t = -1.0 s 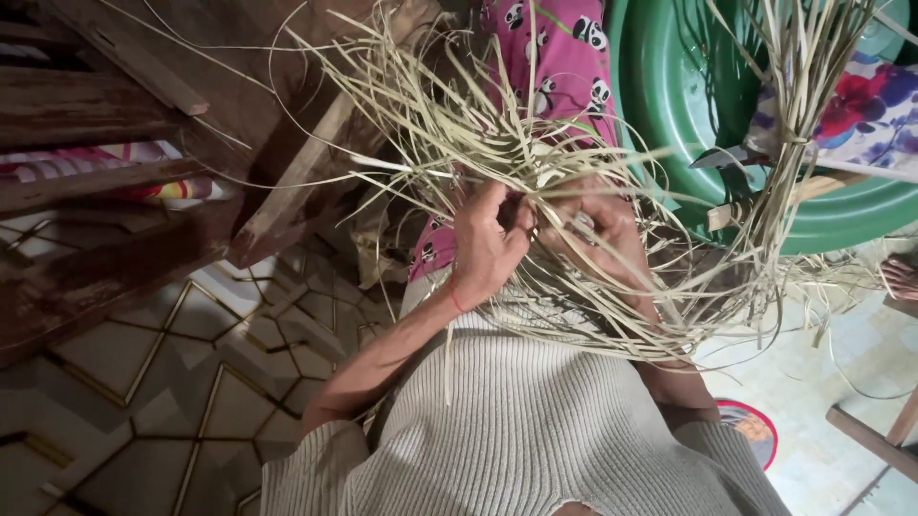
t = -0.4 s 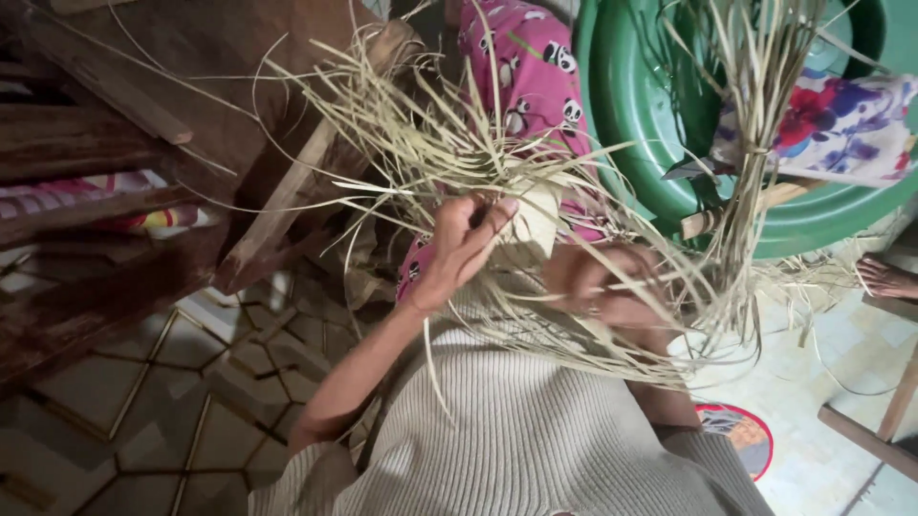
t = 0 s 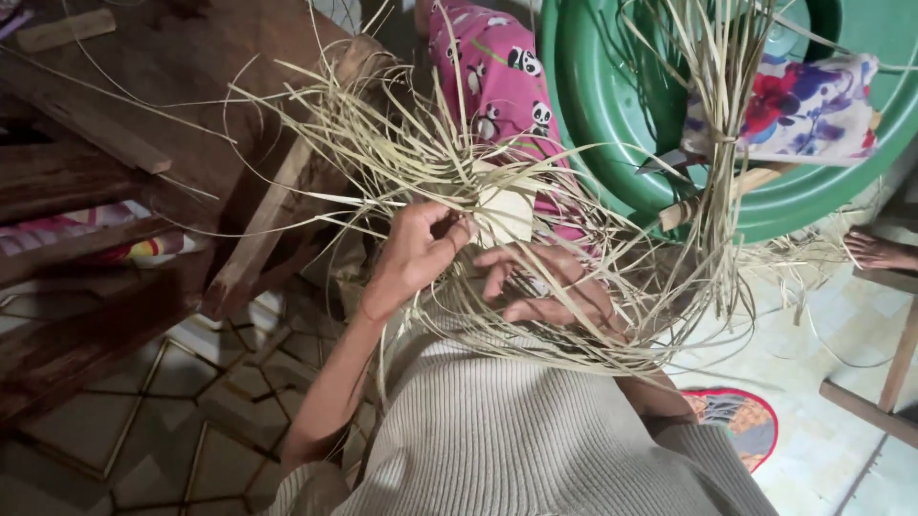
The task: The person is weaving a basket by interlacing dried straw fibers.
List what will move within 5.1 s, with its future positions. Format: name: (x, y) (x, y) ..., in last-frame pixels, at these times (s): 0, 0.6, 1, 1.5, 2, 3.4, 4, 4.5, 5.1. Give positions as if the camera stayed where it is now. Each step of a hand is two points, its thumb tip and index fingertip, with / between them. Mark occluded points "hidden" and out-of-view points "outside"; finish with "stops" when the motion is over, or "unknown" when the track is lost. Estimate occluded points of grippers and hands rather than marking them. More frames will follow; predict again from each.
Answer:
left hand: (471, 224)/(468, 239) (462, 221)/(462, 225) (452, 214)/(455, 227) (454, 231)/(455, 236) (464, 233)/(470, 230) (486, 247)/(488, 251) (492, 250)/(495, 251) (485, 254)/(486, 254) (492, 242)/(492, 244)
right hand: (504, 317)/(486, 267) (503, 323)/(486, 274) (519, 311)/(512, 281) (533, 341)/(530, 336) (601, 322)/(560, 322) (504, 275)/(507, 262) (509, 260)/(511, 259) (499, 247)/(500, 230) (506, 269)/(507, 265)

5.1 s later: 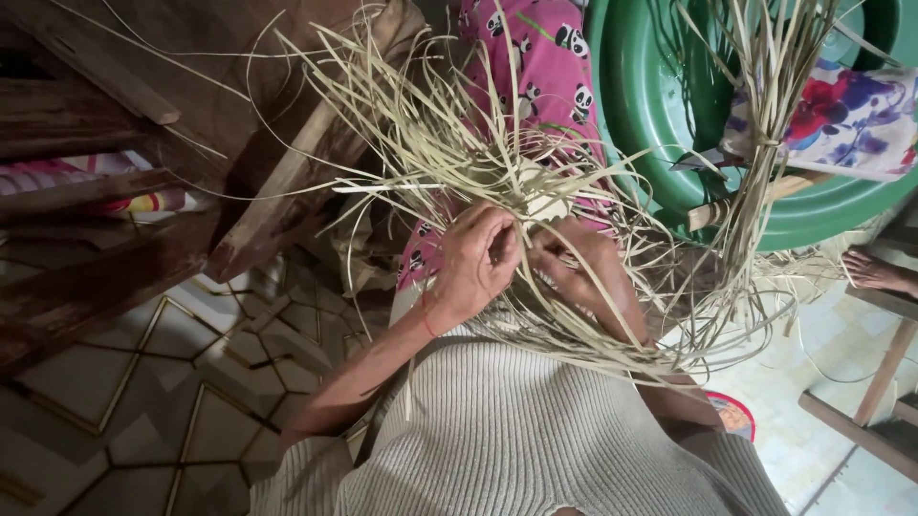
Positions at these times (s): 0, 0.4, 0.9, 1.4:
right hand: (530, 258)/(531, 253) (573, 240)/(557, 239) (529, 249)/(529, 246) (546, 220)/(542, 229)

